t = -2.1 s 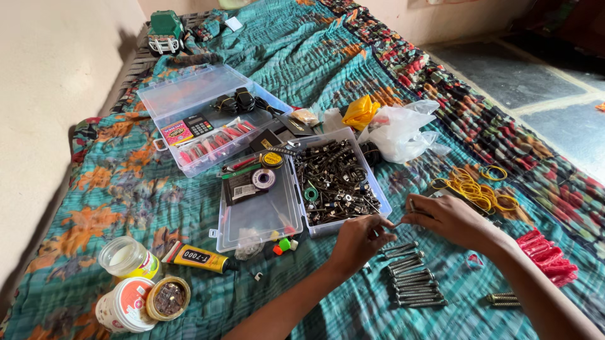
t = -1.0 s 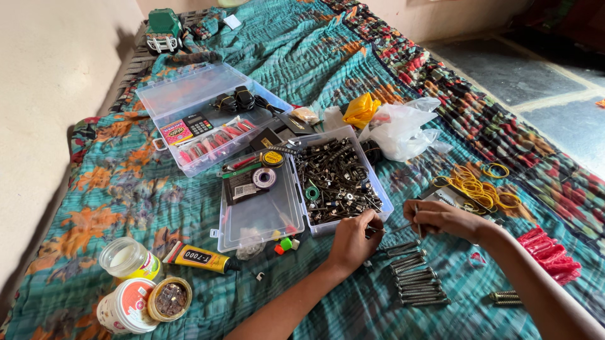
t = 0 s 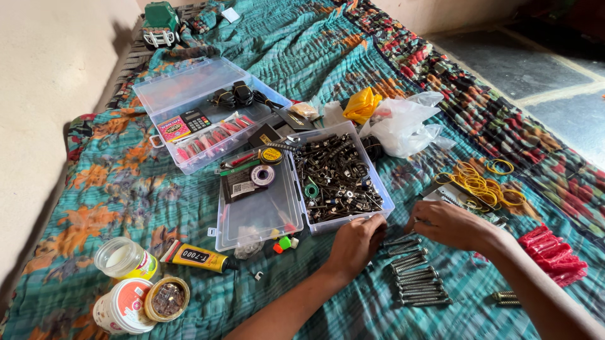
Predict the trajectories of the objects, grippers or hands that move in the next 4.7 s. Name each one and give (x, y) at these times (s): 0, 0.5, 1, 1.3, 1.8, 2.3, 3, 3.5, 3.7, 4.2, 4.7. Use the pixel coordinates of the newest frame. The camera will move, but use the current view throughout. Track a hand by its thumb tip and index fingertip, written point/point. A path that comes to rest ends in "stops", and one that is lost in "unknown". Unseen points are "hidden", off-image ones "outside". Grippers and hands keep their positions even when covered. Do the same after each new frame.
long silver screw: (423, 221) (428, 222) (425, 225) (426, 226) (425, 226) (427, 225) (406, 232) (409, 231) (408, 230) (408, 227) (407, 234)
left hand: (383, 231)/(383, 226) (384, 236)/(389, 230) (380, 247)/(395, 228) (379, 246)/(395, 231) (387, 259)/(396, 234) (387, 261)/(398, 240) (388, 254)/(394, 230) stops
right hand: (412, 223)/(410, 226) (420, 227)/(425, 226) (416, 233)/(423, 230) (416, 234)/(426, 236) (415, 238)/(425, 238) (419, 236)/(427, 237) (413, 236)/(404, 227) (410, 235)/(402, 227) (410, 233)/(402, 226) (410, 231)/(402, 220) (411, 238)/(402, 229)

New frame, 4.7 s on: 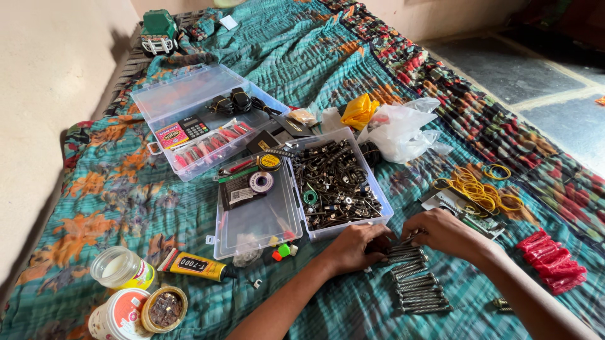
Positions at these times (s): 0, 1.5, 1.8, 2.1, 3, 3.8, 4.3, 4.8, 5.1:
left hand: (384, 261)/(391, 236) (379, 258)/(390, 240) (386, 263)/(388, 246) (389, 267)/(390, 252) (384, 265)/(388, 253) (284, 164)/(295, 169) (288, 168)/(299, 178) (307, 178)/(308, 181) (339, 215)/(336, 208)
right hand: (412, 243)/(403, 235) (412, 231)/(414, 228) (412, 246)/(420, 240) (416, 248)/(423, 241) (412, 249)/(420, 239) (343, 226)/(327, 216) (330, 188)/(323, 176) (365, 203)/(359, 202) (362, 213)/(359, 200)

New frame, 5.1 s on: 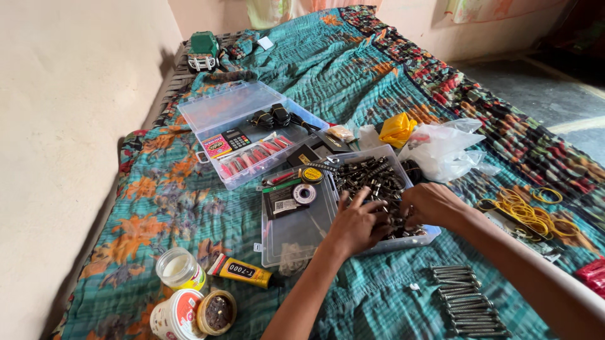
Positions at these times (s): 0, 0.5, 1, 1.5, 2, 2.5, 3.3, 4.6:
left hand: (389, 228)/(384, 221) (365, 214)/(370, 190) (361, 222)/(387, 205) (363, 221)/(375, 216) (372, 207)/(364, 184) (354, 192)/(351, 191) (348, 187)/(347, 192) (335, 184)/(334, 190)
right hand: (410, 227)/(406, 214) (386, 185)/(382, 177) (396, 209)/(391, 202) (403, 186)/(401, 179) (403, 188)/(400, 181) (380, 187)/(378, 184) (395, 197)/(395, 199) (384, 193)/(365, 190)

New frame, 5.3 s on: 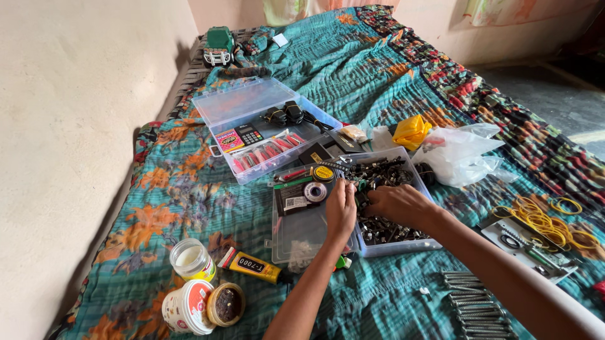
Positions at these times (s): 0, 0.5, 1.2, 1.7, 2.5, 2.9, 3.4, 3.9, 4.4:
bunch of long silver screws: (475, 307) (475, 307) (475, 307) (475, 307) (475, 307) (475, 307) (475, 307) (475, 307) (488, 310)
long silver screw: hidden (398, 203) (480, 246) (476, 264) (471, 260) (462, 262) (474, 269) (474, 269) hidden
left hand: (351, 183)/(351, 188) (351, 184)/(353, 189) (435, 232)/(434, 236) (461, 259)/(453, 256) (462, 265)/(464, 257) (441, 260)/(441, 264) (450, 265)/(456, 263) (445, 263)/(453, 264) outside/(476, 266)
right hand: (378, 212)/(368, 214) (401, 193)/(400, 186) (494, 246)/(487, 238) (492, 264)/(489, 255) (492, 267)/(480, 256) (495, 268)/(482, 255) (492, 269)/(477, 255) (493, 273)/(478, 260) (505, 271)/(482, 255)

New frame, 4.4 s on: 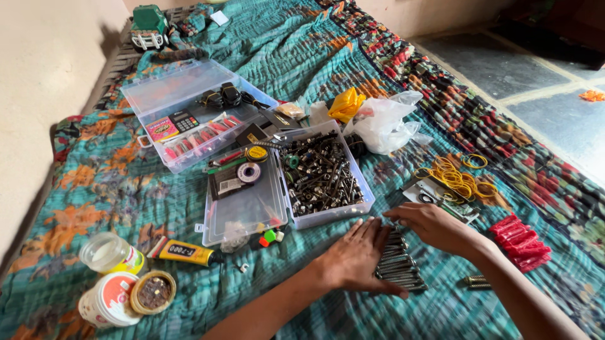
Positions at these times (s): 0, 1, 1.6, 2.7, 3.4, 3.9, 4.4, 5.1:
bunch of long silver screws: (398, 262) (405, 260) (402, 247) (394, 230) (416, 184) (415, 193) (414, 196) (411, 189)
left hand: (401, 297)/(384, 224) (408, 290)/(392, 233) (393, 260)/(385, 240) (390, 245)/(385, 240) (428, 198)/(422, 183) (426, 203)/(418, 185) (425, 205)/(422, 185) (415, 198)/(413, 181)
right hand: (405, 225)/(387, 214) (400, 241)/(390, 222) (403, 238)/(392, 218) (409, 213)/(399, 196) (444, 191)/(422, 164) (441, 183)/(414, 170) (434, 185)/(414, 178) (405, 194)/(403, 177)

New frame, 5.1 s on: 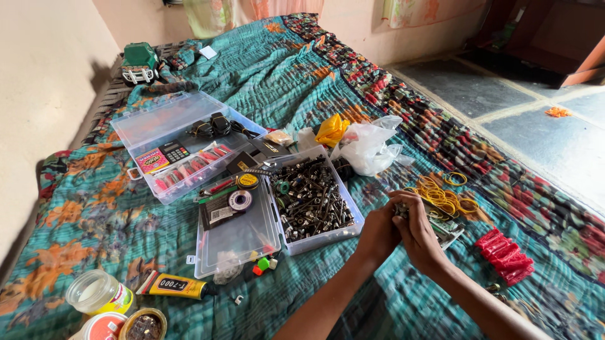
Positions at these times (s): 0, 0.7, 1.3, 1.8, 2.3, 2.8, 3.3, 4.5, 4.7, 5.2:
bunch of long silver screws: (400, 211) (398, 212) (395, 210) (396, 207) (396, 209) (409, 224) (410, 217) (412, 213) (411, 217) (404, 216)
yellow rubber band: hidden (469, 202) (469, 199) (430, 184) (414, 195) (403, 197) (409, 196) hidden hidden hidden
left hand: (404, 220)/(401, 203) (411, 218)/(403, 208) (408, 214)/(403, 205) (411, 219)/(407, 220) (410, 220)/(400, 196) (408, 230)/(396, 223) (414, 224)/(408, 210) (402, 219)/(409, 195) (399, 213)/(407, 195) (399, 226)/(396, 211)
right hand: (394, 217)/(392, 200) (447, 199)/(445, 197) (447, 198)/(448, 196) (440, 188)/(443, 211) (418, 212)/(417, 186) (388, 260)/(390, 206) (401, 244)/(406, 198) (421, 232)/(407, 186) (426, 237)/(405, 188) (416, 234)/(401, 194)

